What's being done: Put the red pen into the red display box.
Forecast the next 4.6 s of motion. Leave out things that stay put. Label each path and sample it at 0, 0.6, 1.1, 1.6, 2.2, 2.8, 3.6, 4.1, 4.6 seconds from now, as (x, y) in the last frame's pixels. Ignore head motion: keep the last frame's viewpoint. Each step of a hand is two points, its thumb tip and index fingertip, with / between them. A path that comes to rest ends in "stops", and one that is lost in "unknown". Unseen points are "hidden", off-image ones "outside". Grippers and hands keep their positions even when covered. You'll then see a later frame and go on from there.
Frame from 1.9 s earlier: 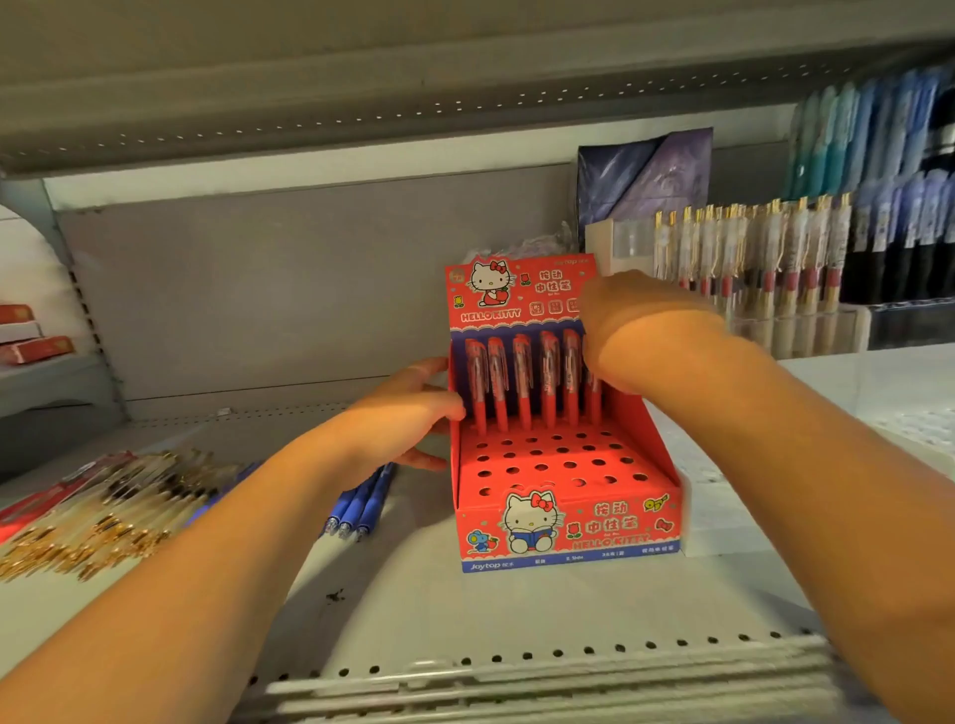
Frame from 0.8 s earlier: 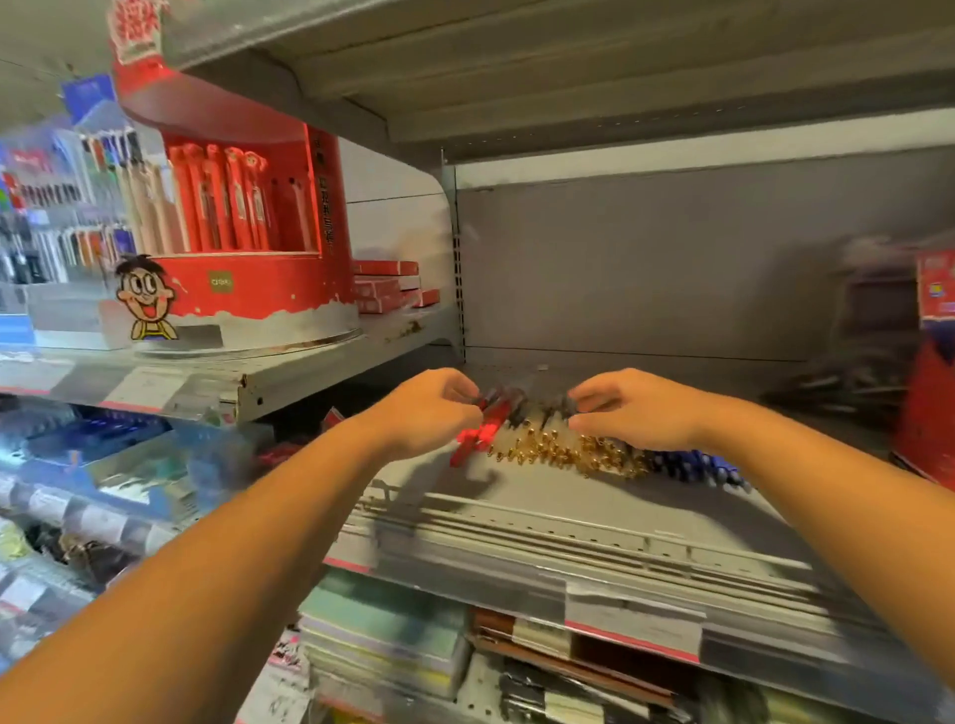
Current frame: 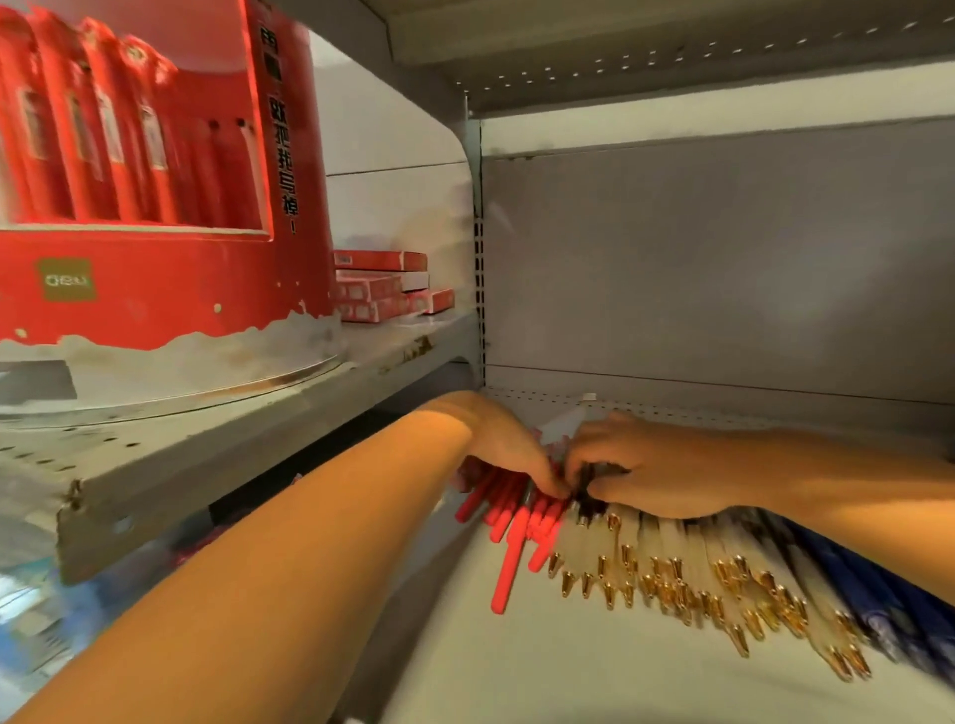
bunch of red pens: (519, 505) (525, 503) (505, 504) (497, 452) (487, 391) (752, 311) hidden hidden outside
red pen with clear cap: (552, 530) (552, 530) (558, 519) (537, 513) (580, 405) outside hidden hidden outside
left hand: (568, 492)/(532, 500) (571, 487)/(545, 503) (552, 496)/(524, 520) (537, 485)/(529, 479) (522, 391)/(514, 401) (820, 361)/(809, 329) unknown
right hand: (579, 486)/(561, 492) (599, 497)/(580, 504) (560, 480)/(548, 489) (549, 499)/(537, 501) (607, 424)/(587, 409) outside unknown

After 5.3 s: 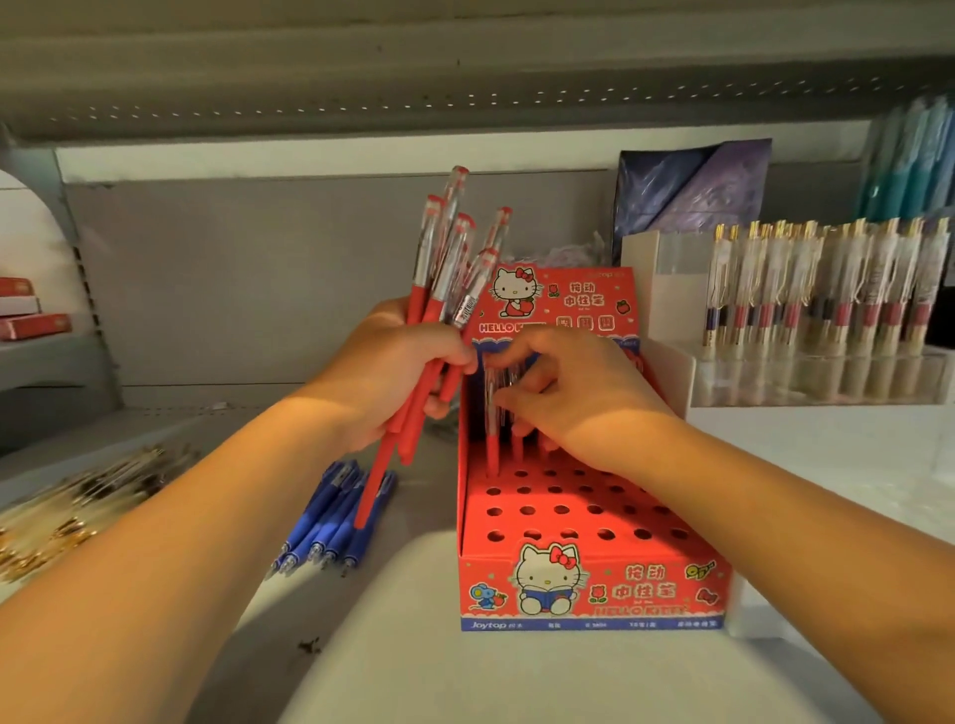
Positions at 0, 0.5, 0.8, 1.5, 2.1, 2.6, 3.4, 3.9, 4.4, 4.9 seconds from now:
bunch of red pens: (430, 328) (460, 336) (450, 336) (447, 337) (452, 344) (463, 349) (439, 336) (452, 343) (458, 346) (460, 350)
red pen with clear cap: (482, 276) (519, 306) (548, 326) (533, 390) (518, 420) stops
red pen with clear cap: hidden hidden hidden hidden hidden (495, 374) (567, 346) (564, 389) (548, 417) (550, 416)
left hand: (469, 361)/(467, 348) (497, 382)/(498, 372) (501, 372)/(502, 359) (493, 363)/(492, 354) (510, 333)/(492, 351) (525, 357)/(506, 372) (493, 327)/(479, 346) (505, 340)/(498, 352) (510, 343)/(506, 352) (517, 355)/(513, 356)
right hand: (498, 391)/(487, 374) (536, 291)/(541, 264) (557, 280)/(566, 265) (500, 361)/(539, 295) (508, 385)/(514, 376) (536, 313)/(530, 309) (610, 253)/(593, 241) (552, 305)/(543, 302) (530, 366)/(523, 364) (533, 324)/(535, 318)

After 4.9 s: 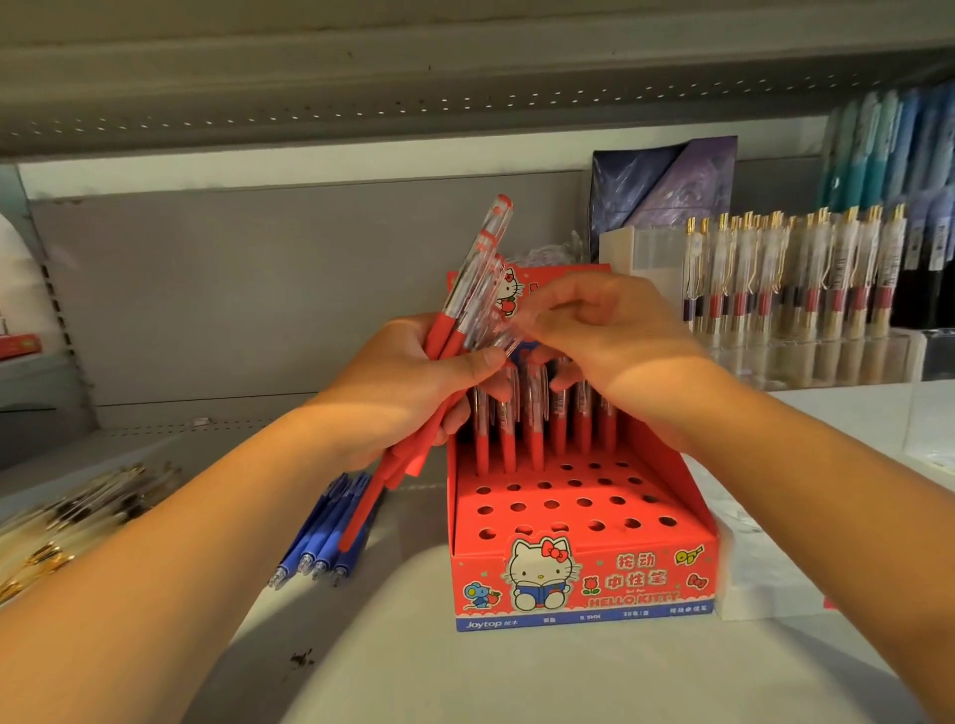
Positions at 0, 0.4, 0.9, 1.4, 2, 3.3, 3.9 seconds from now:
red pen with clear cap: (466, 385) (486, 365) (572, 369) (564, 394) (563, 411) stops
red pen with clear cap: hidden hidden hidden hidden (471, 393) (585, 379) (591, 410)
left hand: (500, 354)/(496, 355) (493, 337)/(490, 358) (483, 343)/(483, 350) (490, 349)/(487, 358) (512, 337)/(510, 344) (493, 341)/(480, 347) (500, 345)/(485, 355)
right hand: (514, 322)/(516, 315) (529, 318)/(540, 298) (592, 289)/(568, 276) (568, 322)/(552, 312) (509, 325)/(512, 304) (578, 299)/(557, 301) (592, 360)/(570, 370)

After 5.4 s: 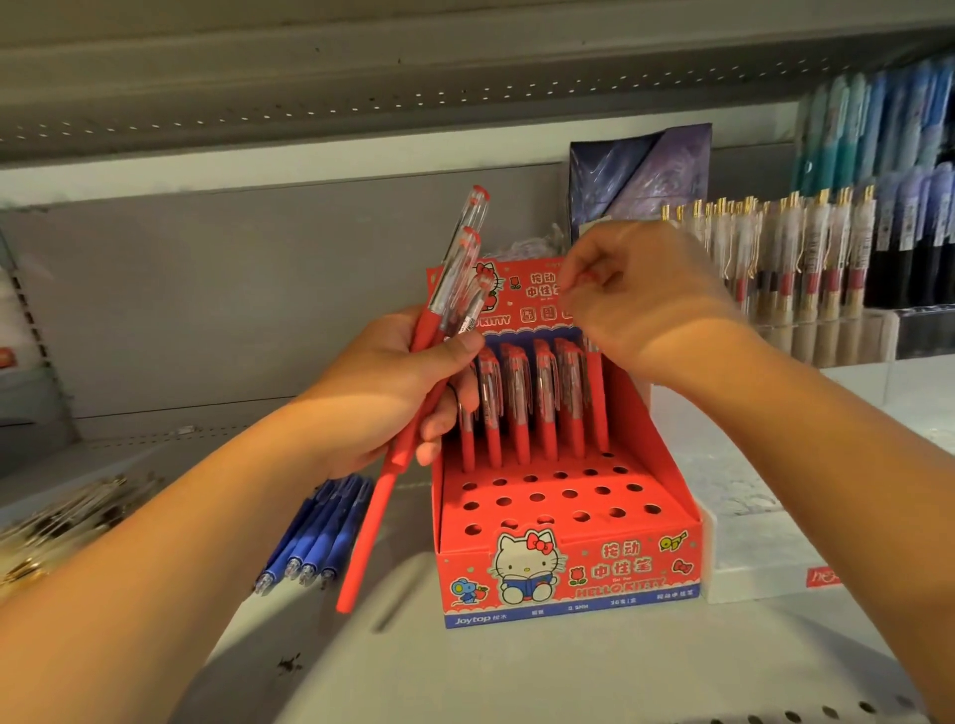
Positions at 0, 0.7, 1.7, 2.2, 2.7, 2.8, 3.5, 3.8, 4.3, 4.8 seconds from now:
bunch of red pens: (430, 343) (431, 344) (427, 337) (407, 315) (408, 317) (413, 315) (423, 315) (420, 311) (427, 308) (443, 329)
red pen with clear cap: (594, 373) (599, 390) (599, 415) stops
red pen with clear cap: hidden (448, 363) (468, 361) (482, 337) (491, 400) (490, 398) (463, 415) (466, 419) (459, 434) (462, 425)
red pen with clear cap: hidden hidden (393, 500) (361, 479) (360, 473) (360, 475) (372, 492) (375, 491) (372, 493) (367, 506)
left hand: (481, 336)/(468, 354) (481, 337)/(472, 353) (485, 323)/(486, 350) (443, 318)/(442, 324) (451, 303)/(445, 327) (451, 294)/(454, 328) (455, 306)/(473, 332) (452, 299)/(472, 327) (460, 300)/(483, 333) (480, 323)/(476, 392)
right hand: (579, 290)/(555, 295) (611, 344)/(582, 319) (508, 282)/(506, 277) (528, 259)/(548, 250) (493, 317)/(508, 303) (487, 316)/(504, 302) (483, 348)/(474, 376) (472, 350)/(462, 352) (460, 382)/(458, 397) (492, 289)/(487, 287)

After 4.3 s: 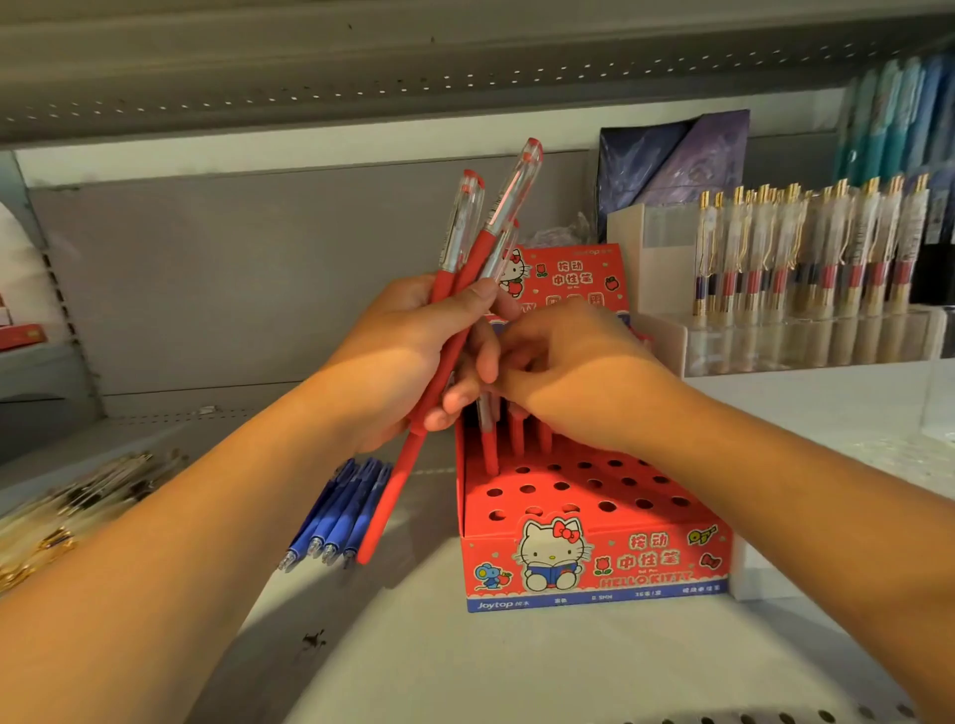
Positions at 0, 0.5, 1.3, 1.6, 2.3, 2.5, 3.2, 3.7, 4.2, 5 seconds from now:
bunch of red pens: (458, 291) (474, 312) (442, 289) (449, 282) (423, 267) (409, 246) (403, 249) (444, 283) (452, 286) hidden
red pen with clear cap: hidden (504, 322) (563, 314) (531, 378) (520, 407) stops
red pen with clear cap: (398, 475) (398, 487) (386, 458) (392, 455) (440, 428) (467, 424) (581, 378) (548, 369) (551, 398) (550, 403)
red pen with clear cap: hidden hidden (465, 262) (475, 252) (436, 233) (419, 218) (410, 226) (471, 265) (485, 267) (524, 301)
red pen with clear cap: hidden hidden (431, 289) (433, 281) (409, 271) (399, 264) (394, 264) (419, 290) (429, 292) (455, 307)
left hand: (492, 283)/(513, 318) (511, 307)/(505, 377) (470, 280)/(487, 321) (476, 263)/(491, 318) (454, 243)/(479, 275) (443, 225)/(473, 256) (432, 226)/(453, 274) (464, 266)/(491, 284) (479, 272)/(501, 283) (530, 321)/(530, 313)
right hand: (487, 367)/(485, 383) (525, 273)/(518, 271) (588, 249)/(595, 229) (540, 316)/(530, 290) (490, 336)/(497, 308) (425, 400)/(478, 315) (506, 300)/(514, 326) (536, 311)/(540, 287) (544, 354)/(541, 337) (569, 210)/(567, 226)

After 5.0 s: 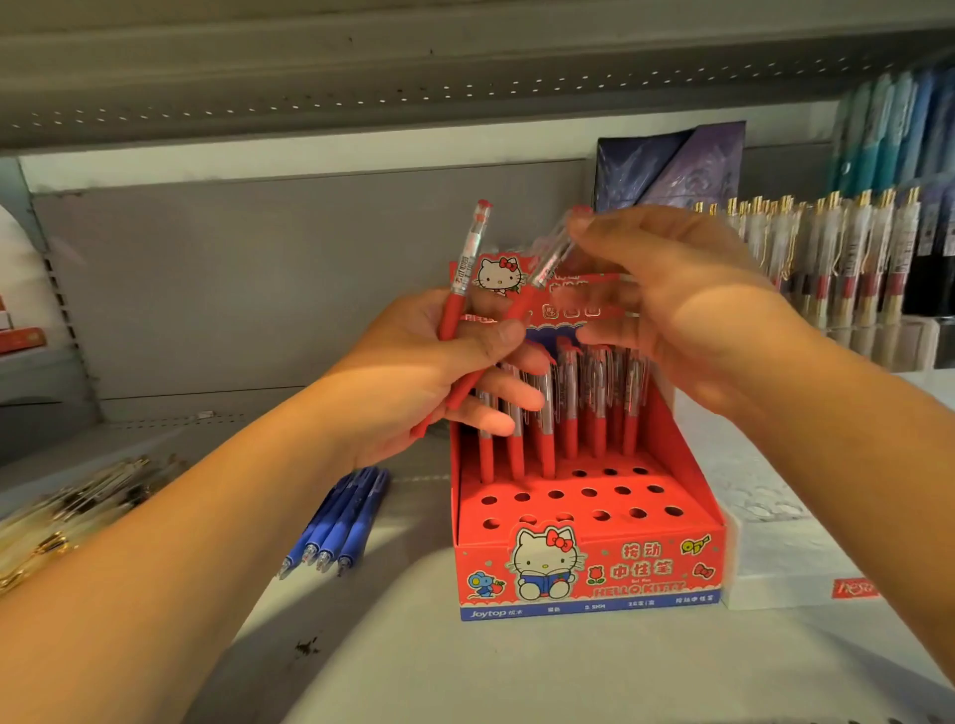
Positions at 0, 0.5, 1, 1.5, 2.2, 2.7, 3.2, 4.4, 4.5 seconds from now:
red pen with clear cap: (518, 311) (529, 331) (583, 374) (584, 382) (574, 414) stops
red pen with clear cap: (451, 316) (460, 324) (474, 315) (507, 304) (512, 340) (530, 371) (598, 365) (605, 407) (605, 407)
left hand: (524, 330)/(525, 322) (536, 330)/(523, 334) (476, 296)/(493, 318) (504, 314)/(513, 293) (524, 341)/(531, 309) (551, 360)/(540, 333) (466, 415)/(454, 375) (456, 436)/(496, 409) (455, 437)/(491, 405)
right hand: (563, 222)/(561, 237) (579, 263)/(570, 244) (576, 300)/(559, 282) (584, 305)/(567, 297) (571, 362)/(534, 358) (535, 282)/(551, 264) (582, 283)/(586, 268) (601, 397)/(601, 395) (597, 399)/(601, 396)

